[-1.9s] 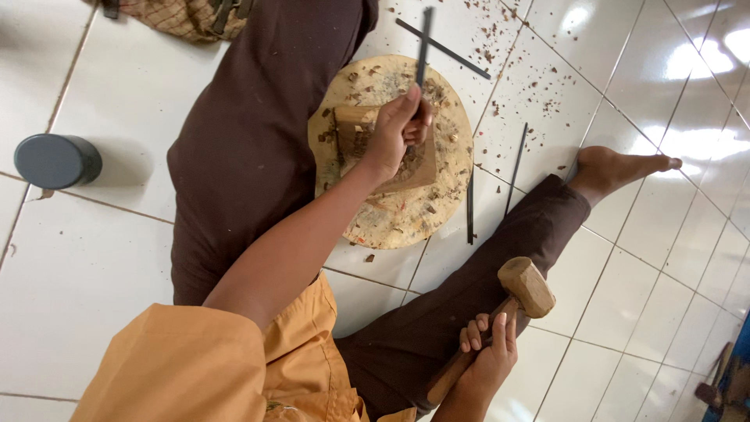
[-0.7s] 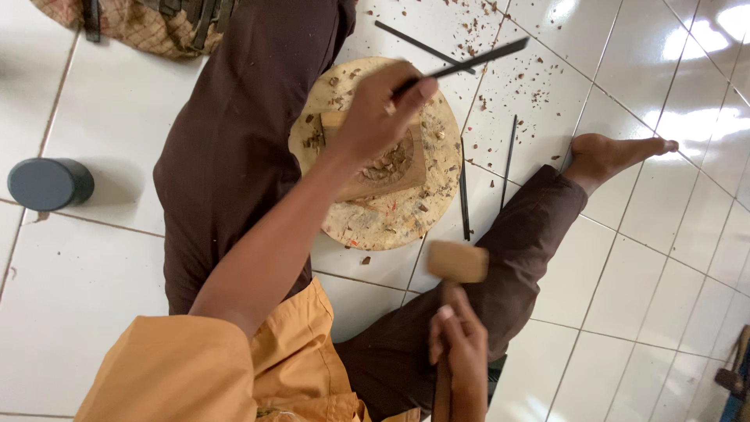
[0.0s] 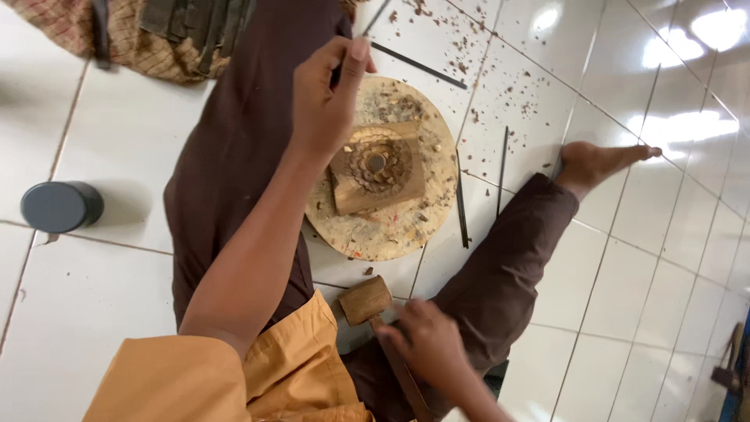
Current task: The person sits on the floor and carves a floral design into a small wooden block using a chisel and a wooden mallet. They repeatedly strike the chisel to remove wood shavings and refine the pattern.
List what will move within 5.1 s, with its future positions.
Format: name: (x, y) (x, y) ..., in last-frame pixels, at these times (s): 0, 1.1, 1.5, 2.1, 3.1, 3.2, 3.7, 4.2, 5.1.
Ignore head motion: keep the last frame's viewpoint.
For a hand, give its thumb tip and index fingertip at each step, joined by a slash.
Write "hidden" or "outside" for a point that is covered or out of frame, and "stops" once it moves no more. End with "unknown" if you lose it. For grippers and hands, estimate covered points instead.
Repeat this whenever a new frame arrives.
flat black metal chisel: (361, 35) outside outside outside (382, 33) (402, 94) (455, 259) (458, 266) (473, 238)
wooden mallet: (381, 331) (383, 324) (383, 324) (383, 324) (383, 324) (383, 324) (378, 327) (485, 410) (479, 368)
wooden block with carved flower: (376, 168) (392, 168) (441, 120) (569, 60) (385, 184) stops
left hand: (360, 52)/(375, 77) (336, 25)/(365, 61) (339, 23)/(368, 63) (336, 25)/(365, 68) (373, 58)/(387, 92) (394, 82)/(403, 107) (460, 274)/(443, 255) (465, 278)/(446, 263) (488, 250)/(469, 236)
right hand: (380, 330)/(392, 307) (422, 212)/(412, 140) (445, 170)/(463, 108) (591, 94)/(549, 61) (392, 235)/(423, 171) (417, 227)/(454, 187) (363, 346)/(380, 345) (451, 418)/(457, 416) (461, 382)/(454, 384)

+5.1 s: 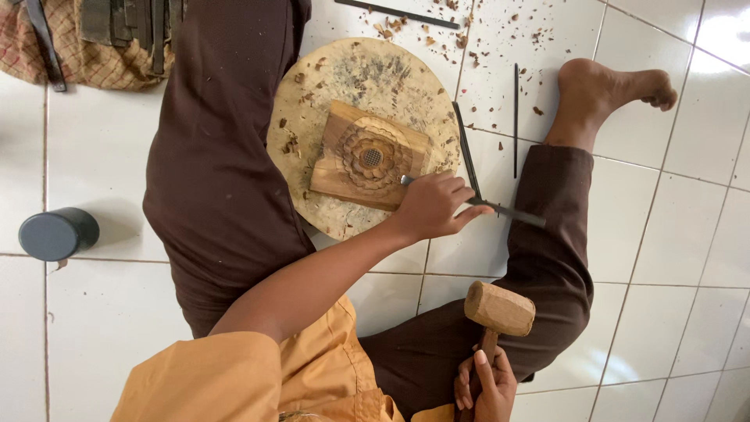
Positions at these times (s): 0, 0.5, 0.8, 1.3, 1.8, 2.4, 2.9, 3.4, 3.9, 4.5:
flat black metal chisel: (473, 200) (461, 207) (462, 231) (469, 217) (374, 128) (368, 125) (373, 132) (380, 142) (455, 229) (444, 231)
left hand: (490, 212)/(469, 199) (477, 218)/(455, 207) (472, 246)/(452, 225) (471, 227)/(456, 219) (393, 162)/(396, 162) (391, 158)/(392, 160) (392, 163)/(397, 161) (396, 166)/(398, 168) (410, 207)/(449, 208) (456, 248)/(420, 223)

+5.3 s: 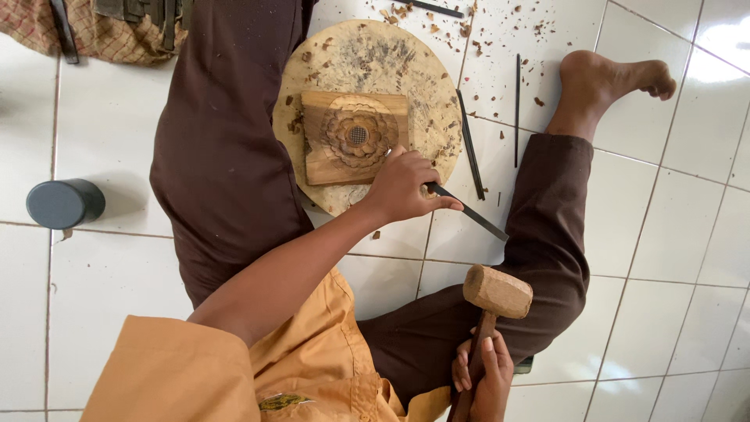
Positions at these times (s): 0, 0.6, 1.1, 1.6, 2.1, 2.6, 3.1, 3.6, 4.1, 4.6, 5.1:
flat black metal chisel: (448, 197) (438, 202) (429, 192) (445, 192) (437, 186) (452, 183) (445, 187) (442, 170) (455, 172) (450, 185) (456, 169)
left hand: (459, 211)/(431, 193) (450, 223)/(422, 197) (446, 211)/(414, 192) (457, 208)/(429, 190) (454, 205)/(422, 185) (466, 195)/(433, 183) (462, 204)/(430, 184) (460, 179)/(434, 168) (467, 182)/(438, 171) (466, 201)/(431, 186) (467, 176)/(440, 167)

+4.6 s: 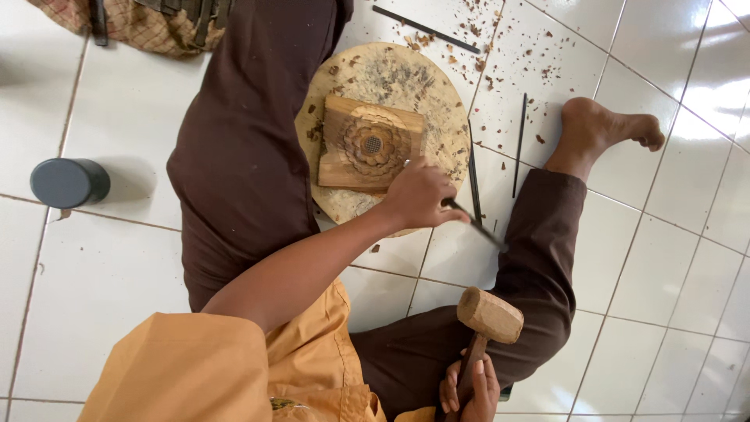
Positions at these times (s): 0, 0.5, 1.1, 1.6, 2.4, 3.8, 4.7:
flat black metal chisel: (456, 207) (463, 193) (456, 193) (461, 192) (455, 192) (462, 180) (465, 190)
wooden mallet: (476, 346) (476, 347) (476, 347) (503, 328) (540, 258) (525, 259) (522, 260)
left hand: (470, 224)/(436, 206) (473, 200)/(447, 190) (472, 204)/(440, 193) (472, 199)/(443, 186) (464, 200)/(444, 186) (466, 184)/(448, 175) (476, 199)/(450, 183)
right hand: (479, 359)/(462, 351) (480, 359)/(462, 351) (479, 364)/(463, 354) (499, 328)/(488, 321) (537, 257)/(528, 253) (521, 262)/(513, 252) (523, 264)/(515, 252)

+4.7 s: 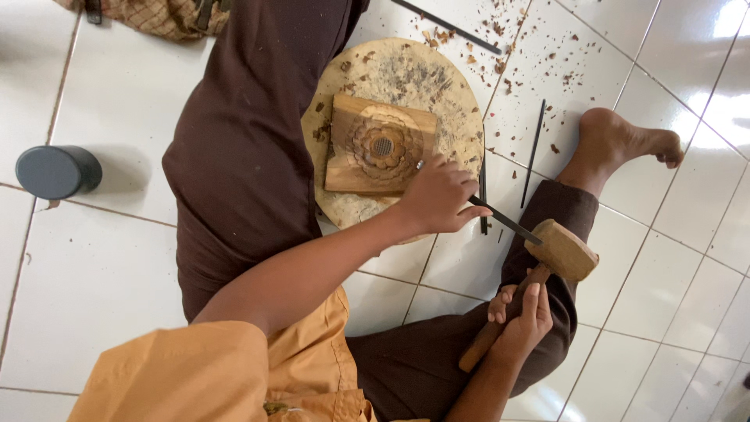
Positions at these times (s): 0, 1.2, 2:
wooden mallet: (533, 281) (548, 290) (543, 309)
right hand: (533, 286)/(525, 272) (541, 294)/(531, 304) (541, 313)/(531, 305)

